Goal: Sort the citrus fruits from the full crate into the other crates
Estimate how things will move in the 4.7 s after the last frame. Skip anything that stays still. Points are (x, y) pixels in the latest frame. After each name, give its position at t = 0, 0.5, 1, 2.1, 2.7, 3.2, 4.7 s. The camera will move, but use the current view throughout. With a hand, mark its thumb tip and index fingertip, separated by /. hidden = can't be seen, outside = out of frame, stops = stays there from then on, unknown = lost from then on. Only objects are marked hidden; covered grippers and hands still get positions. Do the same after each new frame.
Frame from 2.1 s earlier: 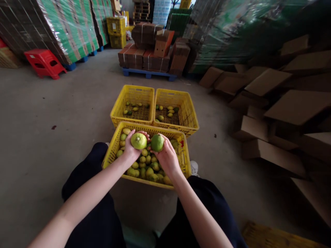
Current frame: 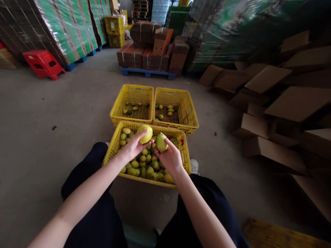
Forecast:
yellow-green lemon: (145, 134) (143, 134) (144, 135) (151, 138) (149, 141) (148, 144) (130, 133)
left hand: (146, 128)/(149, 131) (138, 125)/(149, 133) (141, 125)/(149, 132) (157, 148)/(153, 128) (151, 131)/(153, 140) (149, 133)/(155, 145) (127, 126)/(130, 122)
right hand: (164, 137)/(161, 136) (170, 139)/(163, 139) (171, 143)/(167, 138) (159, 146)/(171, 135) (163, 136)/(162, 142) (161, 138)/(157, 143) unknown

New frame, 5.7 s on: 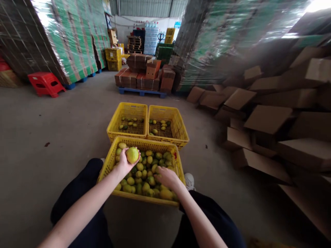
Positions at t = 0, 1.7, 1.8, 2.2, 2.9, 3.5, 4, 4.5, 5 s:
large green-yellow lemon: hidden hidden hidden hidden hidden (177, 166) (179, 163) (167, 154) (159, 154)
yellow lemon: hidden hidden hidden hidden hidden hidden hidden (146, 143) (139, 150)
left hand: (130, 149)/(135, 147) (133, 167)/(132, 170) (134, 169)/(132, 169) unknown
right hand: (156, 175)/(154, 173) (205, 201)/(209, 208) unknown

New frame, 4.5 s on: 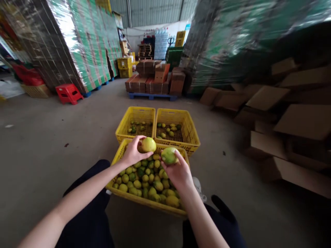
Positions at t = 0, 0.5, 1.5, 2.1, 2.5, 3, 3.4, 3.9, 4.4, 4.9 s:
large green-yellow lemon: (170, 156) (161, 156) (150, 154) (151, 154) (155, 154) (155, 152) (153, 152) (156, 154) stops
yellow lemon: (148, 145) (142, 151) (135, 150) (137, 152) (143, 150) (142, 149) (140, 151) (141, 151) (140, 151) (137, 150)
left hand: (152, 152)/(146, 139) (140, 143)/(145, 150) (133, 140)/(138, 145) (136, 140)/(140, 145) (137, 140)/(144, 142) (139, 138)/(144, 140) (135, 143)/(140, 143) (138, 142)/(144, 144) (136, 141)/(141, 143) (132, 143)/(136, 143)
right hand: (173, 148)/(169, 149) (164, 152)/(162, 152) (145, 161)/(155, 151) (146, 161)/(156, 153) (154, 149)/(158, 151) (153, 151)/(158, 149) (154, 149)/(155, 149) (162, 145)/(159, 148) (157, 147)/(156, 149) (163, 148)/(161, 148)

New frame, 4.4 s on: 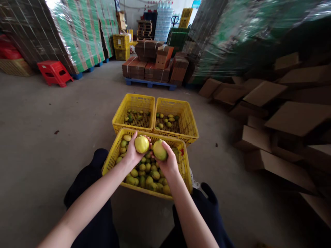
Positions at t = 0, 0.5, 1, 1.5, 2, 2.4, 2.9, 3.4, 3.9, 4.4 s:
yellow lemon: (142, 144) (138, 142) (140, 146) (143, 148) (143, 144) (143, 145) (141, 143) (141, 138) (146, 138) (148, 141)
left hand: (137, 133)/(143, 135) (132, 135)/(137, 135) (134, 137)/(139, 136) (140, 137)/(144, 138) (139, 136)/(145, 137) (139, 137)/(145, 136) (137, 137)/(142, 135) (137, 131)/(142, 132) (142, 130)/(151, 136) (145, 131)/(152, 140)

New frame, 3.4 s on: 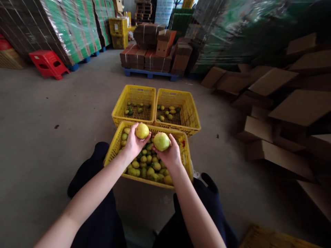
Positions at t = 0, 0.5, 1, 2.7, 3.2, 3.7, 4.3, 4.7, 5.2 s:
large green-yellow lemon: (161, 141) (161, 138) (161, 139) (173, 132) (170, 132) (171, 133) (172, 133) (171, 132) (166, 134)
yellow lemon: (142, 131) (147, 131) (149, 134) (152, 130) (153, 131) (153, 130) (153, 129) (153, 127) (149, 131)
left hand: (138, 124)/(142, 124) (143, 122)/(152, 128) (146, 123)/(154, 133) (156, 129)/(151, 125) (160, 140)/(156, 124) (160, 138)/(156, 123) (159, 139)/(152, 119) (151, 127)/(149, 120) (155, 130)/(152, 127)
right hand: (166, 134)/(160, 133) (166, 132)/(158, 135) (166, 131)/(159, 135) (175, 130)/(178, 125) (166, 135)/(170, 124) (166, 137)/(174, 126) (164, 140)/(180, 127) (168, 137)/(176, 124) (166, 133)/(167, 124)

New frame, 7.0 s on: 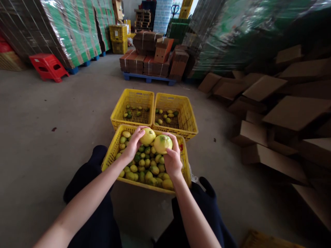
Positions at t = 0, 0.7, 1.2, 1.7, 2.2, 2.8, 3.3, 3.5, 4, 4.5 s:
yellow lemon: (147, 136) (145, 137) (145, 135) (151, 141) (150, 144) (153, 136) (155, 134) (151, 135) (146, 140) (140, 139)
left hand: (144, 131)/(149, 130) (139, 128)/(146, 131) (139, 128)/(145, 129) (152, 133)/(152, 140) (150, 133)/(151, 147) (154, 134)/(154, 129) (152, 135)/(153, 125) (144, 131)/(150, 128) (143, 129)/(151, 132) (138, 129)/(144, 130)
right hand: (166, 147)/(163, 135) (161, 153)/(159, 139) (162, 147)/(162, 136) (175, 140)/(170, 137) (170, 138)/(165, 139) (172, 136)/(168, 135) (172, 134)/(170, 134) (171, 134)/(167, 134) (166, 135)/(166, 137) (173, 137)/(168, 134)

